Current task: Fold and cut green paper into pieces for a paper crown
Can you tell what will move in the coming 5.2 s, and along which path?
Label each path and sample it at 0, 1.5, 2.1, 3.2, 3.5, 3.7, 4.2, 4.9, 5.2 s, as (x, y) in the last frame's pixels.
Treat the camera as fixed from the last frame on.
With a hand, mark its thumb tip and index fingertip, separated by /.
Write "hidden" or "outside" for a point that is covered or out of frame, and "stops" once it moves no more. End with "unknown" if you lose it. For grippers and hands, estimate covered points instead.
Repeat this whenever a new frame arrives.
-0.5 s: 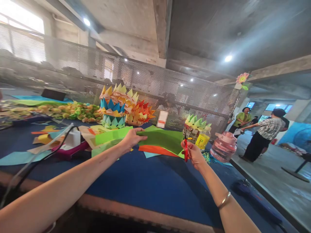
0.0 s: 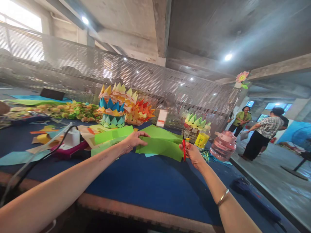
red and yellow scissors: (184, 147) (180, 147) (186, 146) (184, 168) (184, 168) (184, 168) (183, 163) (202, 184) (202, 184)
folded green paper strip: (160, 146) (160, 144) (160, 144) (162, 145) (162, 142) (158, 151) (150, 124) (151, 130) (150, 129)
large green paper sheet: (163, 133) (163, 133) (163, 133) (163, 133) (163, 133) (163, 133) (163, 133) (163, 133) (166, 140)
left hand: (149, 145)/(149, 138) (152, 143)/(152, 141) (152, 142)/(151, 141) (146, 151)/(150, 144) (146, 146)/(148, 142) (144, 150)/(147, 145) (142, 131)/(140, 127) (143, 135)/(137, 130) (143, 134)/(139, 129)
right hand: (178, 144)/(180, 147) (173, 148)/(175, 144) (181, 142)/(181, 145) (170, 154)/(168, 148) (170, 150)/(167, 145) (168, 156)/(166, 149) (177, 160)/(180, 157) (203, 167)/(200, 169) (185, 160)/(180, 152)

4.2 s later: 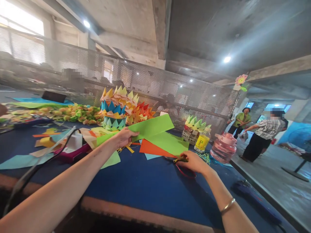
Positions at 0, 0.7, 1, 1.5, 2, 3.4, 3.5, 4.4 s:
red and yellow scissors: (184, 166) (203, 185) stops
folded green paper strip: (151, 127) (152, 132) (151, 132) (147, 120) (151, 124) (153, 182) (153, 183) (158, 190)
large green paper sheet: (168, 142) (168, 142) (168, 143) (157, 135) (151, 159) (156, 153) (156, 154) (156, 161)
left hand: (142, 134)/(141, 129) (144, 138)/(138, 132) (144, 137)/(140, 132) (140, 128)/(138, 123) (143, 131)/(141, 127) (142, 190)/(151, 182) (142, 190)/(151, 182) (128, 200)/(143, 185)
right hand: (177, 162)/(181, 159) (203, 169)/(200, 171) (185, 162)/(181, 154) (180, 150)/(180, 149) (150, 188)/(148, 177) (185, 195)/(176, 188) (184, 197)/(174, 192) (189, 208)/(174, 201)

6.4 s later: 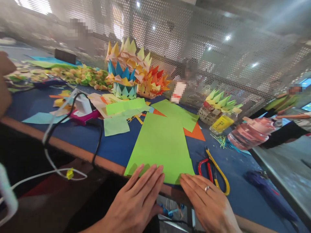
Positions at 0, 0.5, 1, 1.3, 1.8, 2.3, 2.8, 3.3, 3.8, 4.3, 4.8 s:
red and yellow scissors: (212, 168) (212, 168) (212, 168) (212, 168) (212, 169) (213, 169) (180, 152) (164, 142) (163, 143) (167, 144) (173, 147)
large green paper sheet: (161, 140) (161, 140) (161, 140) (163, 139) (162, 133) stops
left hand: (155, 193)/(166, 177) (158, 195)/(166, 176) (162, 185)/(166, 172) (160, 178)/(164, 175) (173, 200)/(170, 172) (176, 211)/(170, 176) (171, 183)/(178, 170) (168, 175)/(175, 169) (169, 175)/(175, 169) (173, 176)/(175, 170) (173, 175)/(175, 171)
right hand: (195, 192)/(179, 182) (195, 193)/(179, 182) (191, 193)/(180, 183) (189, 191)/(180, 184) (213, 175)/(213, 173) (218, 175)/(217, 160) (176, 151)/(169, 144) (158, 137)/(153, 139) (156, 138)/(152, 141) (164, 141)/(157, 143) (171, 144)/(164, 146)

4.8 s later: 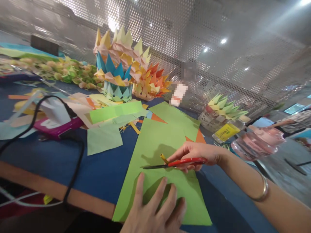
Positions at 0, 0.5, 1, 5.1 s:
red and yellow scissors: (176, 164) (186, 167) (196, 171) (244, 193)
left hand: (179, 209)/(181, 201) (177, 211)/(182, 201) (177, 216)/(182, 201) unknown
right hand: (176, 166)/(166, 164) (187, 170)/(174, 167) (196, 173)/(182, 170) (232, 190)/(215, 180)

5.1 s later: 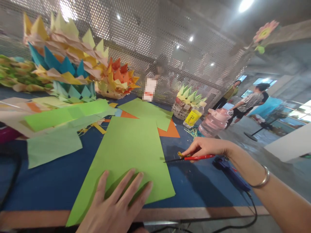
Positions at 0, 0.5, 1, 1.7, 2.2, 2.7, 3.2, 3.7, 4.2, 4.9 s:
red and yellow scissors: (189, 158) (202, 166) (205, 176) (199, 172) (209, 186) stops
folded green paper strip: hidden (127, 188) (134, 192) (132, 210) (89, 150) (60, 153) (55, 162) stops
large green paper sheet: (132, 142) (132, 142) (132, 142) (132, 142) (129, 164) (131, 163) (139, 157) (150, 160) (144, 161) (143, 170)
right hand: (190, 160)/(181, 157) (198, 166)/(187, 158) (200, 169)/(196, 158) (193, 166)/(190, 153) (155, 223)/(158, 173) (177, 194)/(168, 181) (184, 190)/(176, 189) (184, 176)/(189, 154) (180, 177)/(176, 157) (179, 199)/(179, 202)

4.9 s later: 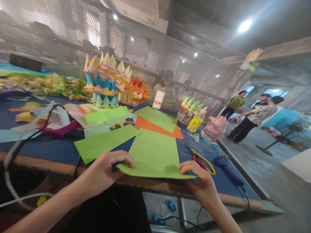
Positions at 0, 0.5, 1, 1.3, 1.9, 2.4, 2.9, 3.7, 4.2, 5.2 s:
large green paper sheet: (155, 155) (153, 172) (156, 155) (156, 154) (156, 154) (155, 154) (154, 154) (153, 152) (154, 152) (155, 157)
left hand: (129, 167)/(133, 169) (121, 181)/(129, 179) (133, 159)/(121, 167) (134, 159)/(122, 167) (132, 160)/(122, 167) (130, 180)/(152, 169) (142, 209)/(158, 174) (155, 218)/(157, 175) (135, 205)/(141, 169) (138, 199)/(146, 156)
right hand: (181, 173)/(181, 176) (181, 191)/(176, 184) (177, 172)/(183, 182) (176, 171)/(181, 180) (175, 172)/(181, 179) (175, 172)/(181, 178) (176, 171)/(181, 179) (167, 192)/(157, 174) (175, 188)/(172, 172) (162, 200)/(165, 160)

